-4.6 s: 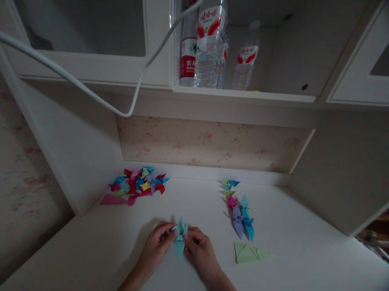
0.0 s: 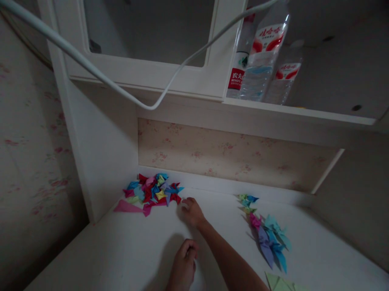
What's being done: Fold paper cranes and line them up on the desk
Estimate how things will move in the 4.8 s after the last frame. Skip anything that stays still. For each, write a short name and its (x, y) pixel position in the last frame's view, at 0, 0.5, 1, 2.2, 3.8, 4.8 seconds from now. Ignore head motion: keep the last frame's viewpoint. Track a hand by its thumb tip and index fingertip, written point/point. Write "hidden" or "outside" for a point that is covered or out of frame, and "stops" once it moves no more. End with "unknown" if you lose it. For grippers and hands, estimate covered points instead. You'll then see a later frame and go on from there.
small red origami piece: (176, 198) (176, 196) (178, 202) (215, 259) (209, 261) (260, 203)
left hand: (196, 249)/(197, 251) (194, 247)/(195, 249) (197, 246)/(196, 249) (212, 260)/(213, 266) (206, 256)/(203, 252) (258, 201)/(257, 200)
right hand: (184, 208)/(180, 202) (181, 206)/(177, 201) (176, 218)/(174, 206) (226, 259)/(217, 263) (220, 258)/(215, 265) unknown

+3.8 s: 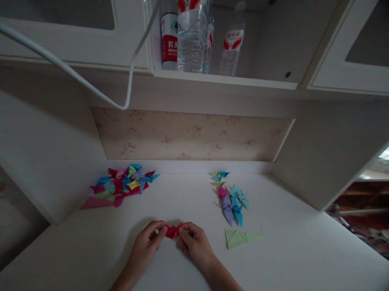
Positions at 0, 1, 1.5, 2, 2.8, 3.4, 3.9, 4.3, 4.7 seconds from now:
small red origami piece: (173, 231) (229, 176) (227, 179) stops
left hand: (167, 228)/(167, 225) (226, 174)/(225, 174) (223, 177)/(222, 177) (208, 186)/(210, 189) (164, 221)/(157, 235) (166, 222)/(161, 235) (165, 225)/(165, 235) (165, 223)/(170, 234) (168, 225)/(171, 236)

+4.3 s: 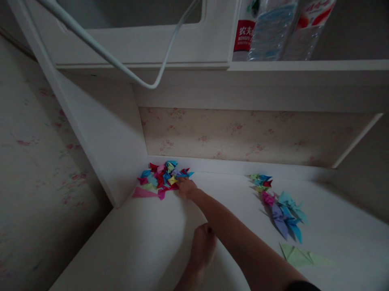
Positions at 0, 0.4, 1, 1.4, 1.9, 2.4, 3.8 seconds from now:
small yellow origami piece: (173, 180) (173, 181) (199, 200) (232, 225) (230, 232) (225, 227) (223, 225)
left hand: (217, 225)/(222, 238) (219, 228)/(222, 240) (215, 226)/(218, 237) (220, 225)/(219, 232) (227, 235)/(227, 240) (224, 230)/(222, 231) unknown

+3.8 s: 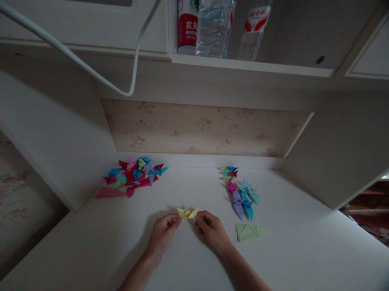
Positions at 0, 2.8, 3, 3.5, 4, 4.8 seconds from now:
small yellow origami piece: (187, 213) (235, 179) stops
right hand: (197, 215)/(195, 222) (239, 170)/(242, 173) (240, 169)/(242, 173) (217, 218)/(215, 227) (201, 239)/(198, 249) (198, 243)/(197, 255)

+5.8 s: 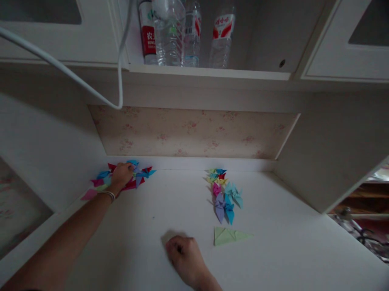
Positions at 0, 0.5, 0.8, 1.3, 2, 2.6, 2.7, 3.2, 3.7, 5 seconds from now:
small lavender origami piece: hidden (148, 185) (169, 228) (170, 233) (172, 227) (173, 229) (174, 229) (173, 231) (166, 216) (231, 170)
left hand: (134, 166)/(134, 168) (146, 190)/(147, 186) (160, 236)/(163, 232) (156, 236)/(163, 230) (163, 228)/(164, 233) (161, 230)/(165, 231) (162, 230)/(165, 232) (163, 231)/(164, 228) (157, 219)/(158, 218) (228, 167)/(225, 166)
right hand: (171, 245)/(169, 259) (173, 233)/(171, 238) (183, 224)/(177, 222) (177, 230)/(174, 236) (179, 226)/(178, 231) (180, 229)/(177, 233) (182, 228)/(179, 232) (183, 228)/(180, 233) (186, 222)/(183, 225) unknown

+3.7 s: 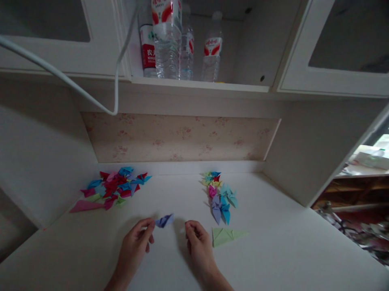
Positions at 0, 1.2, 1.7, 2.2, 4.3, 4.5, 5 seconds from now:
small lavender origami piece: (164, 221) (224, 172) stops
bright blue paper crane: (143, 179) (143, 179) (143, 179) (143, 179) (174, 212) (166, 215) (163, 215)
left hand: (157, 224)/(156, 223) (222, 170)/(219, 168) (202, 176)/(204, 178) (147, 220)/(146, 232) (163, 222)/(164, 216) (162, 220)/(164, 215) (158, 224)/(160, 218)

